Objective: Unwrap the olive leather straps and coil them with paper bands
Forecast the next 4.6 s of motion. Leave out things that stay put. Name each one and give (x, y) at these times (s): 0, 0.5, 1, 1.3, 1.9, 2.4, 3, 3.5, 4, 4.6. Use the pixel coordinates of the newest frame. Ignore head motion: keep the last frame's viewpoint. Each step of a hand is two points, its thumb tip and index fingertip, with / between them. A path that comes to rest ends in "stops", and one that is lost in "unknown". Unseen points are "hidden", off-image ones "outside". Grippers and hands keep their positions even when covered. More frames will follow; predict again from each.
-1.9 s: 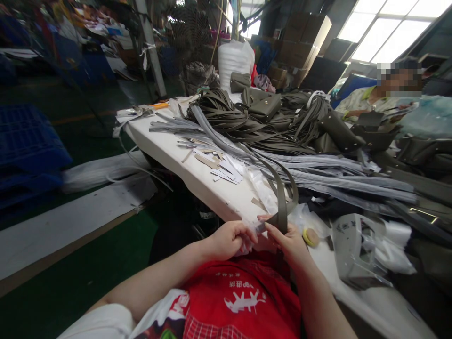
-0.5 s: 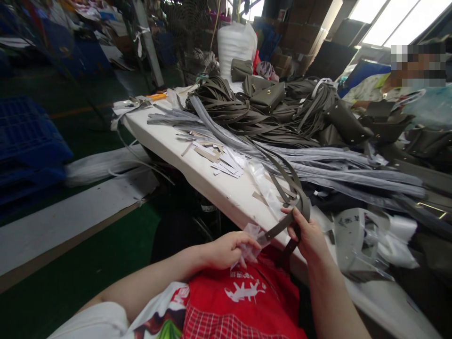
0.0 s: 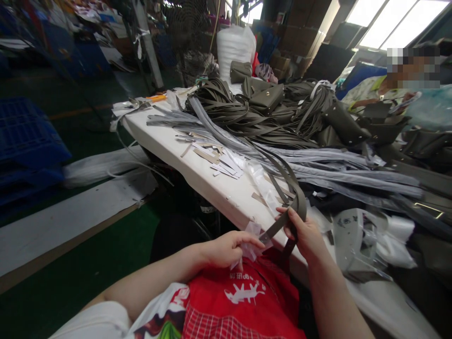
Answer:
olive leather strap: (290, 215) (276, 208) (275, 203) (270, 201) (275, 191) (309, 209) (309, 206) (301, 201) (302, 199) (290, 196)
olive leather strap: (302, 200) (285, 186) (264, 203) (259, 200) (260, 191) (263, 186) stops
pair of clear plastic sleeves: (251, 243) (247, 240) (242, 239) (242, 236) (245, 220) (247, 221) (244, 222) (245, 226) (246, 225) (245, 229)
left hand: (235, 261)/(264, 250) (237, 250)/(260, 242) (241, 241)/(257, 234) (241, 238)/(255, 231) (236, 237)/(248, 237) (230, 236)/(243, 242) (229, 237)/(241, 244) (229, 239)/(241, 246) stops
right hand: (289, 209)/(278, 210) (268, 218)/(265, 231) (261, 216)/(260, 225) (256, 215)/(260, 221) (256, 208)/(255, 214) (343, 173)/(316, 195) (369, 147)/(360, 166) (360, 146)/(350, 166) (358, 151)/(347, 169) (315, 158)/(305, 170)

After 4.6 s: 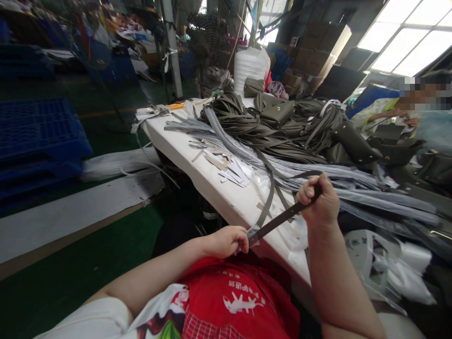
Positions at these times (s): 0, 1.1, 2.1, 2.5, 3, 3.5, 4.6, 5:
olive leather strap: (297, 208) (291, 232) (294, 225) (308, 224) (292, 224) (288, 205) (250, 219) (255, 208)
olive leather strap: (270, 196) (272, 194) (269, 195) (279, 191) (266, 190) (266, 188) (255, 186) (265, 180)
pair of clear plastic sleeves: (249, 237) (240, 238) (240, 245) (241, 226) (238, 241) (237, 247) (224, 257) (223, 254)
left hand: (234, 248)/(246, 256) (240, 240)/(248, 224) (241, 251)/(251, 241) (209, 214)/(217, 202) (239, 218)/(240, 222) (256, 221)/(252, 237) (245, 222)/(240, 237) (246, 212)/(247, 234)
right hand: (324, 173)/(313, 184) (252, 228)/(252, 233) (255, 232)/(256, 234) (279, 216)/(282, 221) (256, 226)/(261, 231) (276, 201)/(276, 221) (254, 199)/(252, 210) (261, 189)/(254, 199)

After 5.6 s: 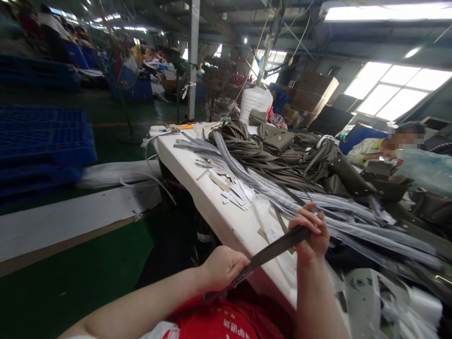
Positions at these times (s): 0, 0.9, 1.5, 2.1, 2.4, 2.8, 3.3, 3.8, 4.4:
olive leather strap: (281, 245) (275, 243) (259, 223) (269, 247) (272, 237) (271, 244) (281, 248) (285, 239) (309, 222)
olive leather strap: (282, 240) (277, 239) (265, 218) (271, 244) (280, 228) (273, 240) (283, 245) (287, 235) (311, 219)
pair of clear plastic sleeves: (226, 287) (219, 284) (227, 274) (229, 279) (230, 278) (230, 279) (229, 288) (242, 279) (258, 265)
left hand: (249, 259)/(239, 278) (250, 251)/(242, 267) (248, 237)/(244, 253) (246, 252)/(237, 269) (255, 243)/(249, 260) (261, 243)/(254, 258) (255, 255)/(244, 271) (277, 231)/(273, 247) (303, 208)/(300, 225)
right hand: (314, 213)/(310, 206) (307, 207)/(299, 219) (254, 225)/(246, 224) (284, 222)/(278, 227) (264, 228)/(254, 231) (280, 224)/(272, 234) (306, 214)/(301, 226) (303, 207)/(300, 229) (325, 187)/(321, 210)

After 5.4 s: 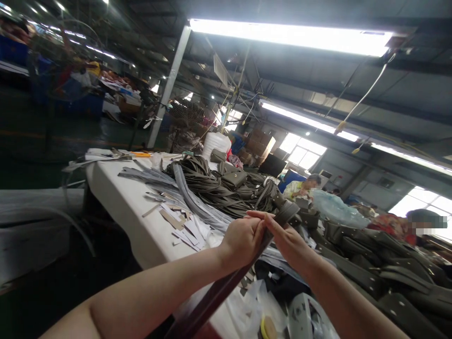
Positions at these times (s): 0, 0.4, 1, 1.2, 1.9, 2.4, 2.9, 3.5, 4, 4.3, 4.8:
olive leather strap: (260, 247) (273, 233) (277, 253) (279, 255) (274, 257) (272, 260) (283, 271) (282, 264) (272, 259) (251, 260) (244, 267)
olive leather strap: (263, 241) (275, 229) (258, 257) (264, 258) (262, 257) (262, 259) (275, 266) (274, 262) (266, 258) (243, 257) (241, 262)
pair of clear plastic sleeves: (212, 297) (232, 280) (244, 279) (244, 279) (241, 281) (242, 283) (254, 284) (254, 280) (249, 276) (236, 266) (224, 273)
left hand: (266, 224)/(265, 242) (275, 217)/(269, 237) (300, 204)/(292, 221) (300, 211)/(293, 230) (307, 197)/(298, 217) (305, 204)/(293, 225) (316, 230)/(301, 238) (318, 191)/(314, 204) (306, 187)/(305, 200) (301, 193)/(296, 204) (281, 186)/(279, 195)
right hand: (270, 211)/(255, 215) (298, 194)/(275, 205) (323, 176)/(297, 186) (335, 174)/(307, 184) (346, 162)/(325, 173) (345, 164)/(328, 177) (357, 166)/(342, 178) (351, 149)/(345, 150) (349, 159)/(320, 165) (278, 250)/(261, 240) (266, 243)/(254, 237)

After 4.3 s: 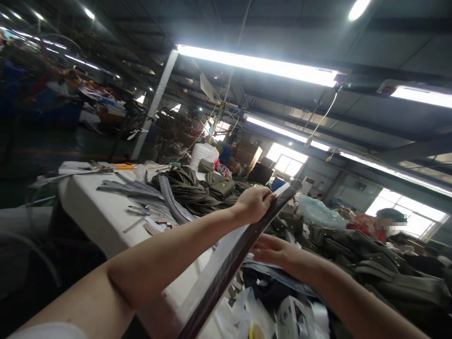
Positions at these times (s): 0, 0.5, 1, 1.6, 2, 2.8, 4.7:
olive leather strap: (233, 262) (226, 267) (237, 277) (234, 242) (234, 234) hidden hidden
olive leather strap: (226, 260) (223, 264) (233, 276) (234, 239) (234, 231) hidden hidden
pair of clear plastic sleeves: (219, 268) (207, 275) (214, 285) (230, 243) (234, 234) hidden hidden
left hand: (275, 197)/(271, 207) (259, 192)/(258, 201) (261, 229)/(255, 233) unknown
right hand: (253, 247)/(241, 241) (243, 241)/(234, 238) (241, 235)/(240, 245) unknown

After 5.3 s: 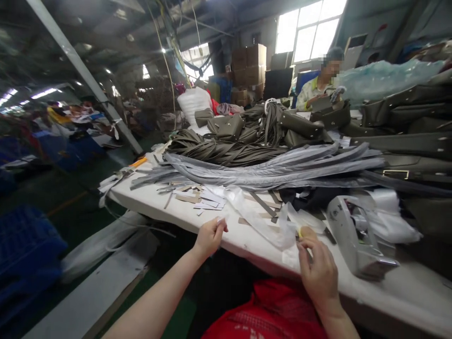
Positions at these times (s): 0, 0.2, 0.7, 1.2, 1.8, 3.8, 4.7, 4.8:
clear plastic sleeve: (220, 224) (216, 243) (202, 254) (207, 249) (211, 247) outside (133, 334) (150, 329)
clear plastic sleeve: (261, 224) (261, 224) (259, 223) (261, 220) (263, 214) (228, 211) (196, 290) (196, 291)
left hand: (224, 223)/(226, 233) (218, 245)/(220, 256) (204, 256)/(205, 269) (208, 252)/(209, 265) (211, 249)/(212, 262) (128, 306)/(135, 307) (162, 336)/outside (162, 334)/outside
right hand: (299, 247)/(298, 247) (285, 246)/(285, 245) (280, 232)/(283, 237) (276, 225)/(282, 227) (282, 210)/(282, 213) (263, 220)/(265, 208) (198, 278)/(197, 250) (206, 261)/(205, 252)

